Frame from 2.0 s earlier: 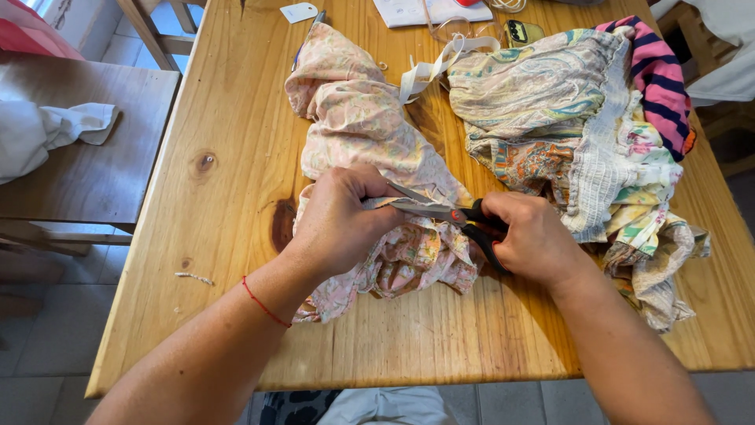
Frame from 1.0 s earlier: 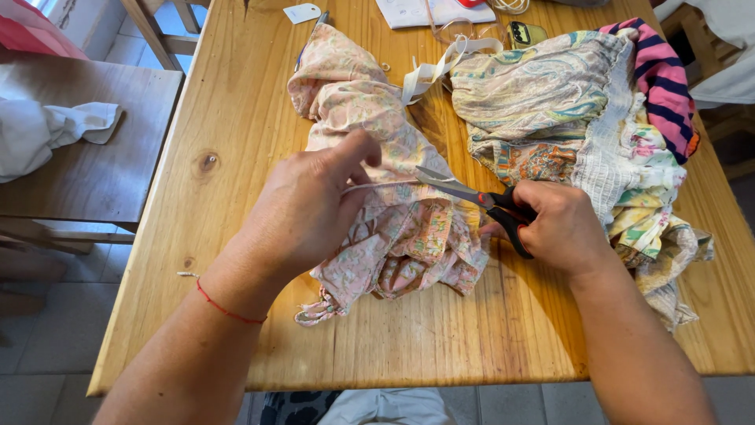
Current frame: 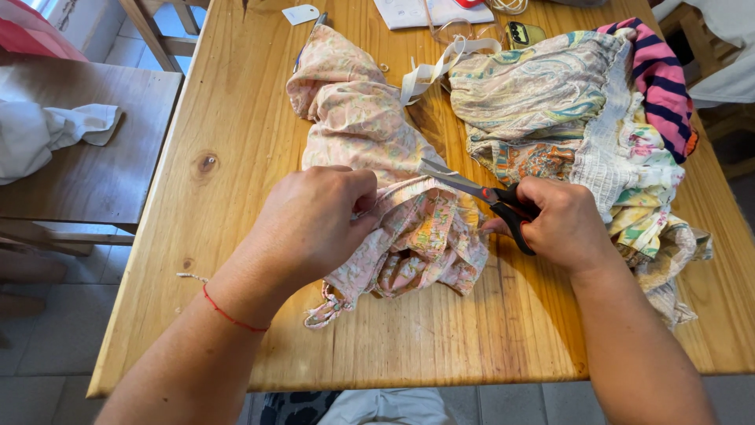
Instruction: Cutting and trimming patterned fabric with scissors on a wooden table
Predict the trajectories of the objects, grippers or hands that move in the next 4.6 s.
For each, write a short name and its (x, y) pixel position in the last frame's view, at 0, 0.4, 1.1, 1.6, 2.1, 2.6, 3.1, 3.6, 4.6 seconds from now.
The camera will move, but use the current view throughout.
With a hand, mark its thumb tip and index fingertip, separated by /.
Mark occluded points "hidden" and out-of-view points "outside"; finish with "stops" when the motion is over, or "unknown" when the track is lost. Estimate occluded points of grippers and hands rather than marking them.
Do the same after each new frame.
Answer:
black and red scissors: (486, 194) (486, 193) (484, 196) (476, 202) (476, 203) (473, 207) (467, 214) (463, 217) (458, 220)
left hand: (372, 223)/(353, 218) (369, 211)/(365, 204) (344, 166)/(357, 154) (383, 160)/(372, 186) (401, 200)/(406, 178) (401, 206)/(405, 189) (402, 206)/(403, 196) (404, 211)/(405, 207) (407, 213)/(405, 208)
right hand: (484, 226)/(530, 214) (485, 225)/(522, 212) (483, 227)/(519, 217) (478, 230)/(512, 218) (478, 231)/(514, 218) (472, 233)/(510, 220) (467, 241)/(501, 226) (467, 242)/(500, 227) (464, 247)/(493, 234)

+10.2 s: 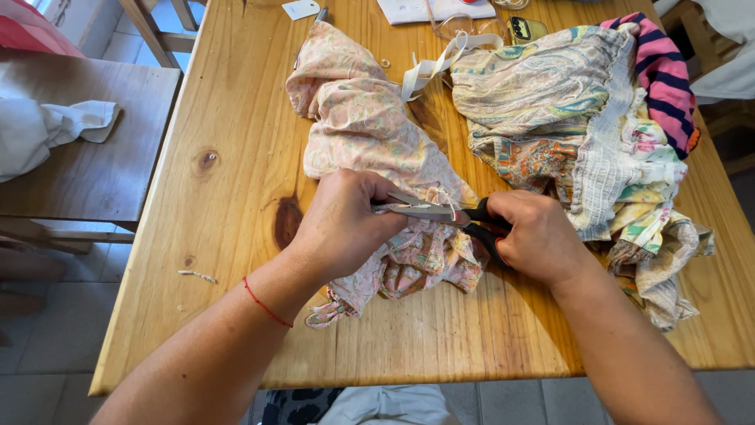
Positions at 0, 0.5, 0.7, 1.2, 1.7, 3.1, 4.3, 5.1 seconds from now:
black and red scissors: (458, 216) (481, 199) (487, 192) (505, 179) (511, 175) (470, 205) (463, 211) (465, 209)
left hand: (399, 220)/(403, 213) (397, 181)/(408, 166) (376, 174)/(375, 159) (392, 227)/(389, 208) (368, 181)/(373, 170) (395, 200)/(380, 187) (402, 205)/(409, 193) (395, 200)/(404, 190)
right hand: (469, 241)/(497, 226) (476, 227)/(514, 217) (483, 221)/(522, 216) (492, 212)/(533, 205) (497, 206)/(535, 204) (471, 230)/(508, 219) (466, 235)/(497, 226) (470, 236)/(502, 222)

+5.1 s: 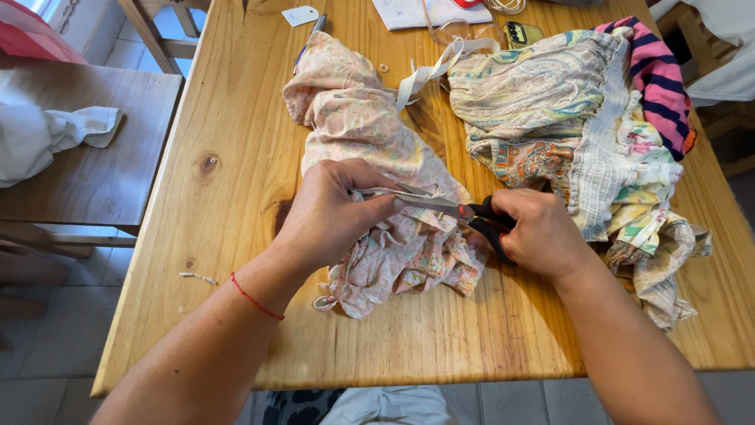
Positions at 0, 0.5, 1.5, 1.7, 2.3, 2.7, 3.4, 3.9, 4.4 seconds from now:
left hand: (393, 202)/(401, 192) (397, 204)/(401, 191) (396, 204)/(399, 200) (395, 201)/(401, 195) (404, 215)/(406, 205) (396, 206)/(401, 197) (398, 207)/(403, 195) (372, 198)/(377, 191) (397, 197)/(395, 183)

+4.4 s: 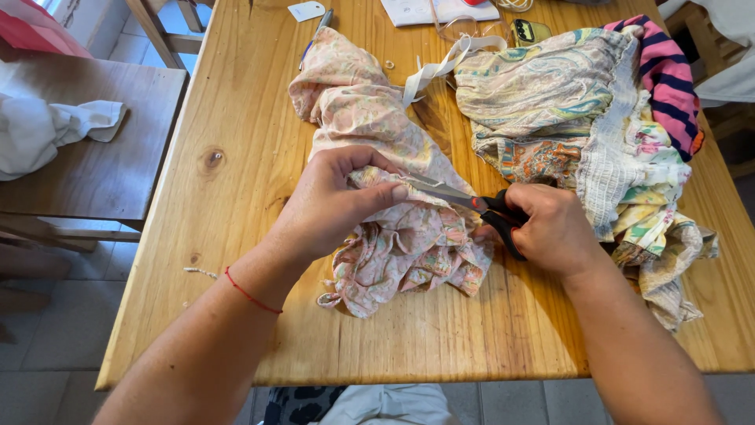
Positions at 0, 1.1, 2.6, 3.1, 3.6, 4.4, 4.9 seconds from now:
black and red scissors: (475, 203) (466, 212) (461, 213) (461, 214) (462, 211) (474, 214) (476, 213)
left hand: (404, 195)/(401, 180) (405, 204)/(411, 197) (401, 211)/(410, 206) (403, 214)/(411, 206) (408, 208)/(410, 201) (419, 218)/(421, 204) (423, 217)/(425, 205)
right hand: (475, 231)/(512, 221) (470, 239)/(500, 227) (469, 241)/(496, 227) (471, 237)/(503, 226) (469, 240)/(501, 225) (465, 229)/(510, 217) (469, 222)/(516, 215)

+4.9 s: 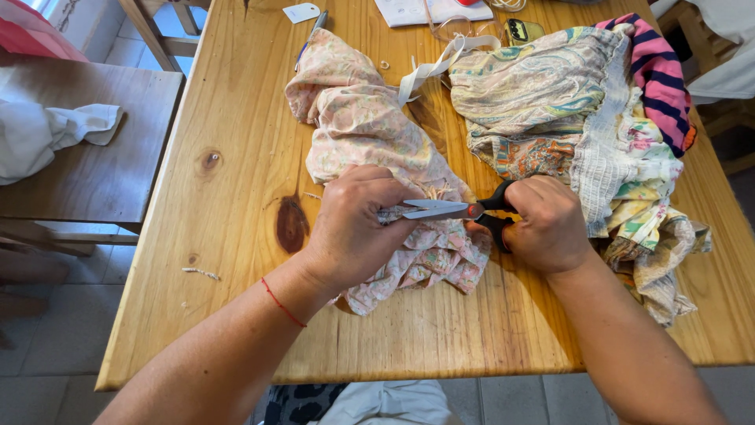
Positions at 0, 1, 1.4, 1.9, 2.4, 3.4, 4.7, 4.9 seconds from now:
black and red scissors: (472, 211) (465, 213) (463, 215) (503, 193) (486, 167) (577, 155) (562, 146) (562, 146)
pink floral garment: (387, 166) (386, 167) (386, 169) (387, 168) (386, 169) (407, 175) (404, 170) (404, 169)
left hand: (418, 216)/(420, 204) (418, 220)/(420, 206) (423, 223)/(422, 207) (417, 215)/(421, 207) (433, 245)/(444, 176) (429, 213)/(414, 229) (415, 211)/(407, 190) (411, 204)/(415, 198)
right hand: (464, 220)/(511, 212) (458, 226)/(502, 215) (456, 226)/(499, 215) (460, 221)/(485, 215) (433, 233)/(444, 212) (487, 193)/(505, 185) (494, 202)/(497, 187) (495, 201)/(499, 185)

